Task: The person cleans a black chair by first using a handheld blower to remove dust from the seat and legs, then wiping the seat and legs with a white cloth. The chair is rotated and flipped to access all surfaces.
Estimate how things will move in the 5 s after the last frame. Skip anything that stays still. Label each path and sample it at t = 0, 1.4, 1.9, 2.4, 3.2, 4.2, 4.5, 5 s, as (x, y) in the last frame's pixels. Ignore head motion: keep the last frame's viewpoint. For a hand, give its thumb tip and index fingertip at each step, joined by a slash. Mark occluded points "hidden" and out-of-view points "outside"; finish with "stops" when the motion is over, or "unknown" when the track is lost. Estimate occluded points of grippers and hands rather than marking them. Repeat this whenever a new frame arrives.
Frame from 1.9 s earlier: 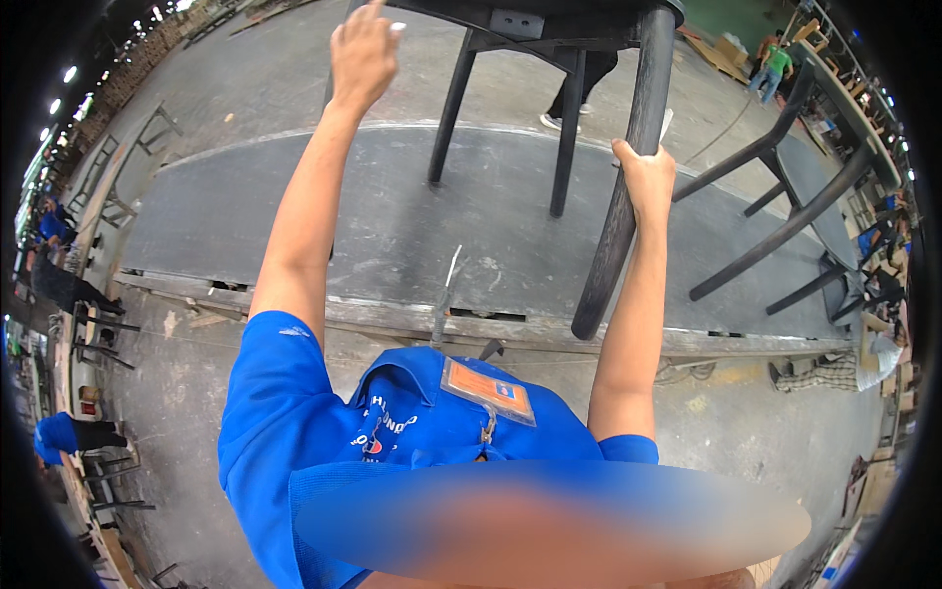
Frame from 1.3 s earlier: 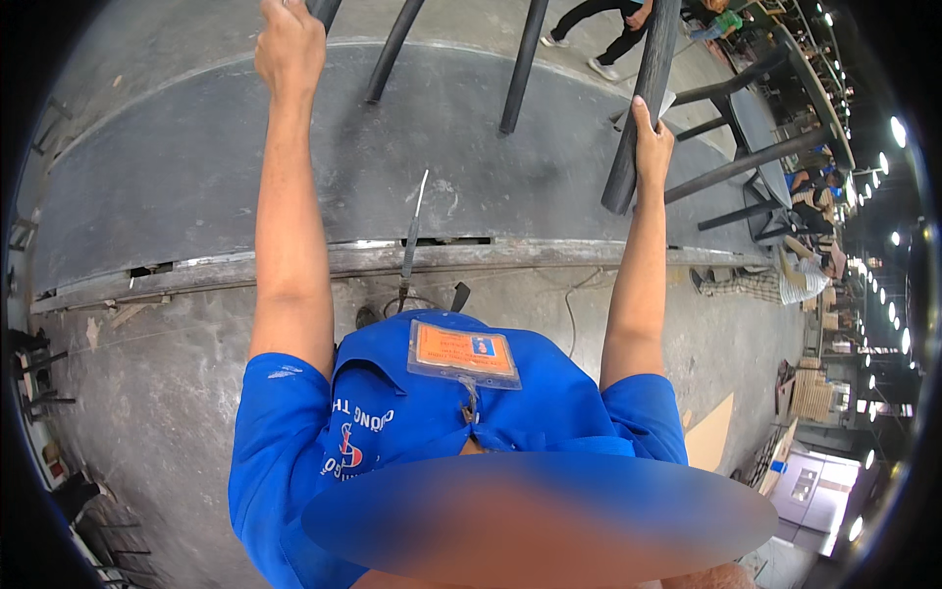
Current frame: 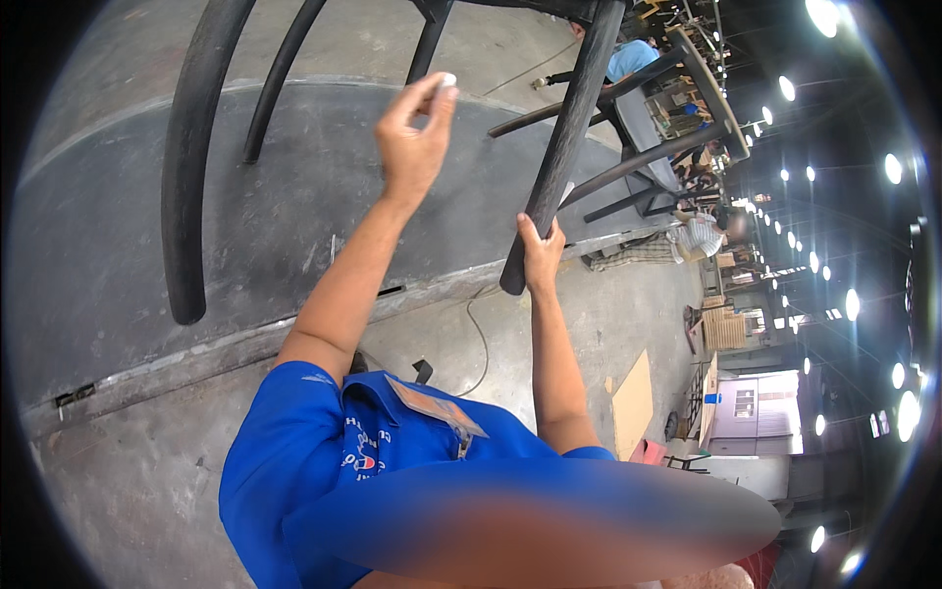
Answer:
black wooden chair: (442, 29) (449, 29) (410, 56) (404, 110) (422, 189) (523, 152) (514, 144) (486, 85)
small white chalk piece: (447, 80) hidden hidden (415, 241) (398, 321) (366, 202) (358, 170) (428, 112)
folded pale sandpaper: (565, 193) (510, 239) (553, 205) (552, 183) hidden (504, 121) (498, 120) (516, 163)
left hand: (452, 91)/(445, 73) (593, 70)/(590, 73) (586, 54)/(575, 63) (419, 243)/(417, 240) (401, 325)/(397, 318) (371, 156)/(373, 150) (359, 178)/(358, 169) (420, 110)/(437, 119)
right hand: (521, 216)/(527, 218) (512, 244)/(519, 247) (515, 232)/(517, 233) (510, 199)/(512, 210) (501, 83)/(541, 74) (515, 107)/(518, 118) (505, 107)/(506, 121) (456, 205)/(471, 190)

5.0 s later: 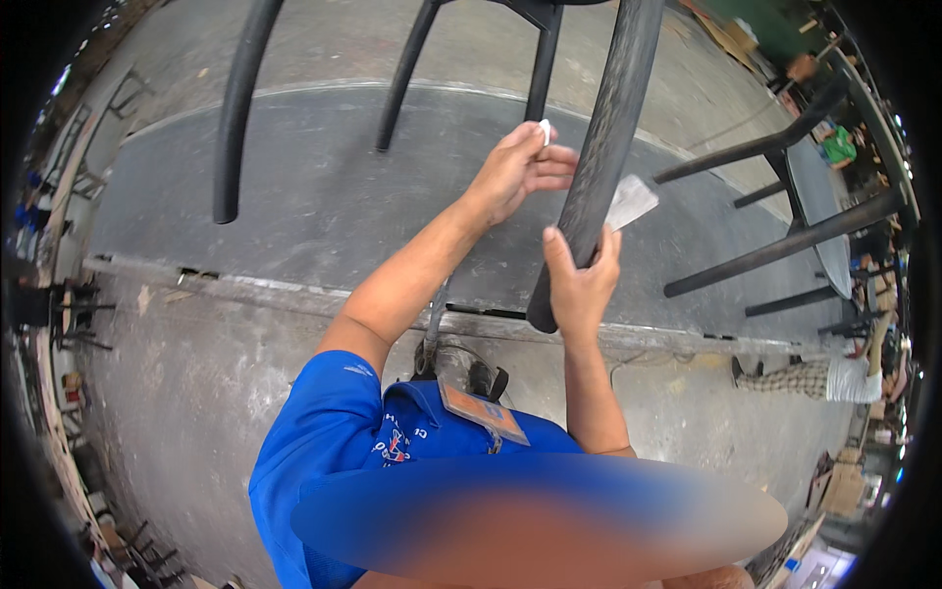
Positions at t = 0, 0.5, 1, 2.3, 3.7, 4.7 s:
black wooden chair: (596, 103) (500, 15) (367, 58) outside outside outside
small white chalk piece: (545, 131) (468, 257) (333, 350) (240, 151) hidden (193, 120)
folded pale sandpaper: (630, 202) (549, 274) hidden (646, 74) (639, 86) (423, 119)
left hand: (535, 128)/(556, 141) (462, 258)/(481, 264) (327, 353)/(348, 345) (246, 148)/(245, 141) outside (192, 120)/(194, 123)
right hand: (546, 233)/(577, 224) (533, 304)/(526, 272) (496, 116)/(506, 110) (608, 93)/(615, 101) (593, 111)/(601, 119) (440, 158)/(438, 106)

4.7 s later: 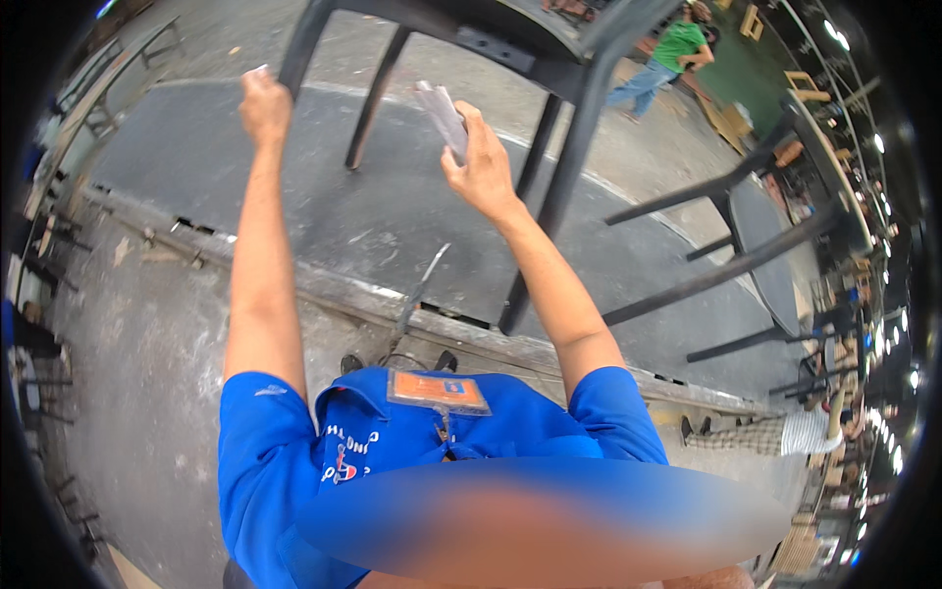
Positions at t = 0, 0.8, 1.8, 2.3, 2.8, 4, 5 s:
black wooden chair: (500, 37) (405, 18) (371, 4) (358, 8) (403, 21) (509, 218) (419, 8)
small white chalk piece: (262, 69) (284, 70) (280, 74) (246, 79) (267, 35) hidden (208, 95)
folded pale sandpaper: (443, 118) (296, 52) outside outside outside (572, 247) (518, 213)
left hand: (264, 69)/(260, 73) (281, 74)/(287, 78) (276, 75)/(281, 78) (249, 78)/(250, 73) (270, 31)/(263, 28) (272, 37)/(271, 39) (207, 95)/(211, 92)
right hand: (447, 150)/(457, 110) (332, 58)/(305, 40) (375, 31)/outside outside outside (559, 245)/(556, 242) (505, 216)/(516, 203)

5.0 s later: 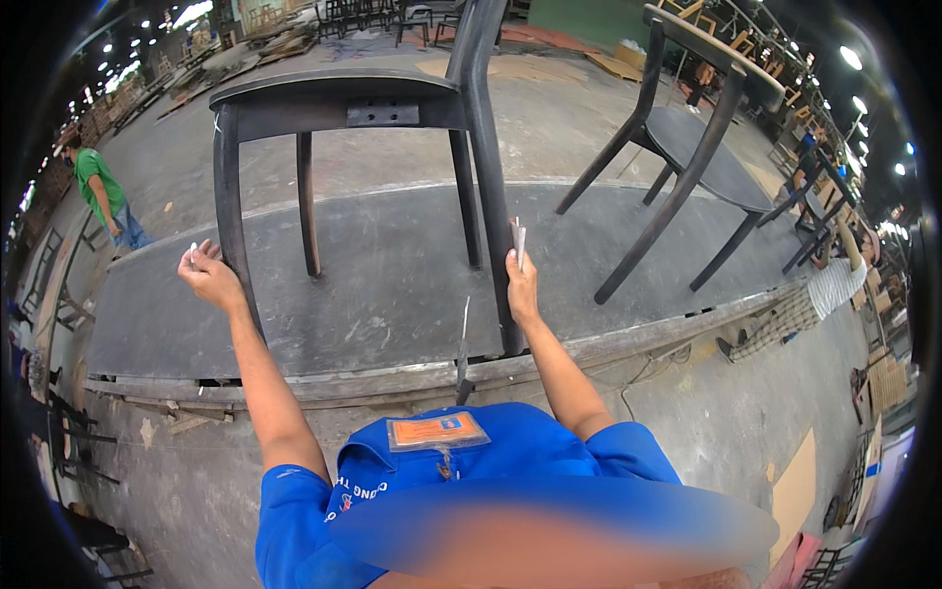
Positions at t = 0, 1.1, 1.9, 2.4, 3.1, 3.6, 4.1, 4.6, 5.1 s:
black wooden chair: (361, 103) (347, 148) (377, 113) (395, 100) (351, 113) (341, 111) (338, 85) (335, 87) (346, 95)
small white chalk piece: (193, 252) (417, 259) hidden hidden hidden outside (295, 170) (282, 144) (275, 184)
folded pale sandpaper: (520, 243) (516, 222) (530, 153) (515, 155) (514, 156) (510, 158) (472, 103) (472, 107) (489, 129)
left hand: (193, 252)/(193, 249) (416, 261)/(437, 262) (352, 248)/(377, 251) outside outside outside (303, 172)/(293, 164) (279, 150)/(271, 126) (255, 34)/(249, 12)
right hand: (512, 250)/(512, 235) (506, 228)/(493, 233) (523, 164)/(515, 178) (500, 167)/(499, 170) (498, 165)/(495, 175) (494, 167)/(492, 171) (471, 114)/(461, 122) (471, 113)/(463, 118) (489, 134)/(480, 137)

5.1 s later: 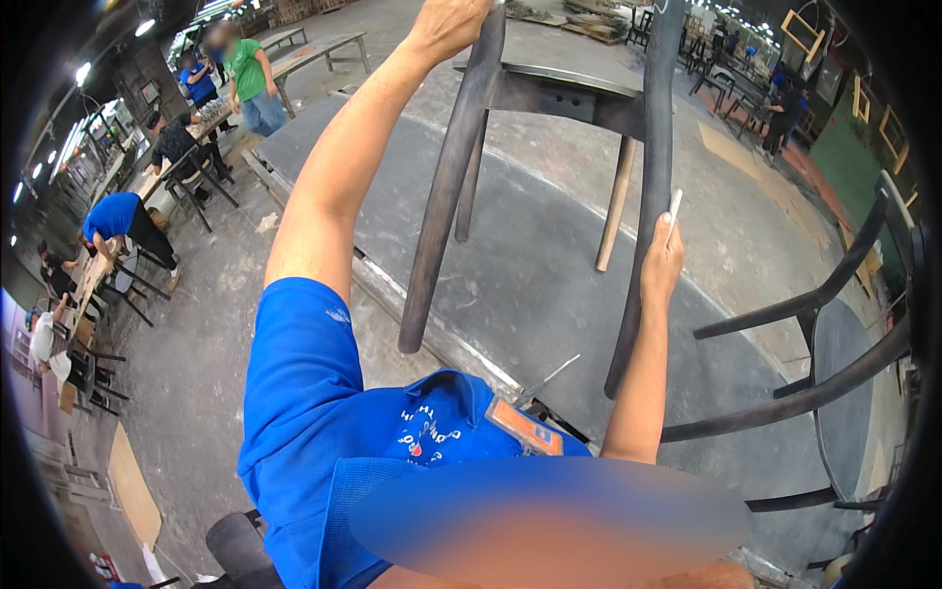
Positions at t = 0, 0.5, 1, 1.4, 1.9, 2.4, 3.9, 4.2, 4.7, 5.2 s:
black wooden chair: (562, 96) (566, 91) (605, 125) (608, 184) (555, 294) (497, 180) (282, 387) (217, 446) (210, 527) (221, 545)
small white chalk piece: (449, 131) (433, 155) (418, 176) (379, 255) hidden hidden hidden hidden hidden hidden
folded pale sandpaper: (674, 211) (677, 193) (681, 150) (681, 138) (604, 251) (423, 377) (282, 275) (192, 358) (202, 486) (248, 495)
left hand: outside (494, 24)/(491, 2) (421, 185)/(419, 175) (377, 256)/(383, 248) (368, 118)/(389, 108) unknown
right hand: (667, 214)/(665, 214) (668, 200)/(665, 203) (672, 157)/(667, 165) (667, 143)/(666, 153) (577, 250)/(596, 232) (416, 394)/(439, 343) (291, 305)/(292, 285) (203, 379)/(202, 365) (209, 490)/(198, 484) (250, 506)/(253, 495)

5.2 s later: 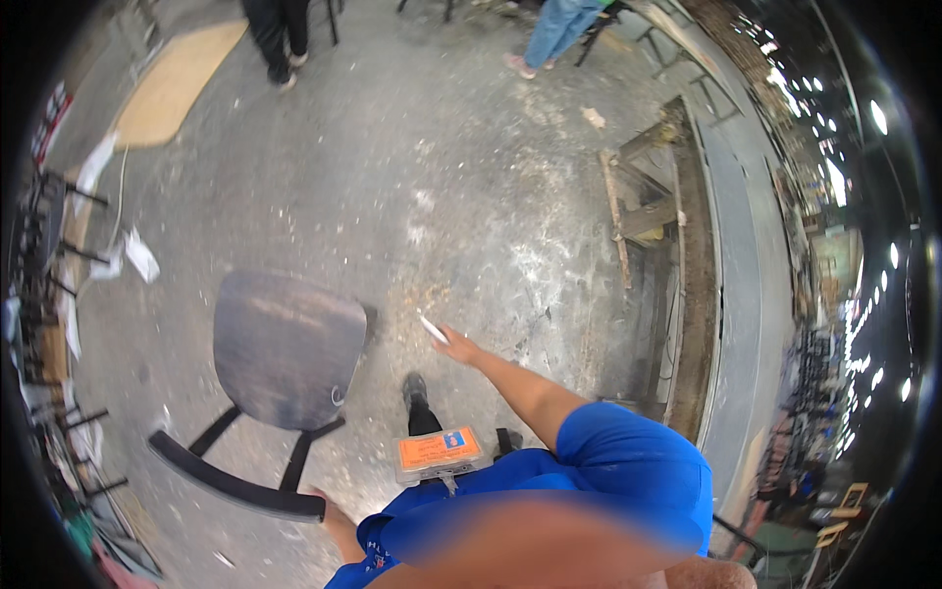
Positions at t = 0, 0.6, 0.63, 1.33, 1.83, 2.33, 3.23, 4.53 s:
small white chalk piece: hidden (540, 317) (558, 326) (617, 476) hidden hidden hidden hidden
folded pale sandpaper: (433, 328) (577, 489) (577, 500) (571, 544) (566, 573) outside hidden hidden
air blow gun with hose: (691, 486) (691, 486) (691, 486) (691, 486) (691, 486) (686, 471) outside (760, 578)
left hand: (306, 481)/(308, 476) (535, 323)/(525, 331) (557, 331)/(548, 340) (617, 479)/(615, 473) (607, 468)/(608, 459) (650, 477)/(652, 460) outside outside/(749, 578)
right hand: (429, 345)/(433, 331) (572, 490)/(571, 485) (572, 505)/(569, 502) outside (562, 577)/(565, 570) outside outside outside

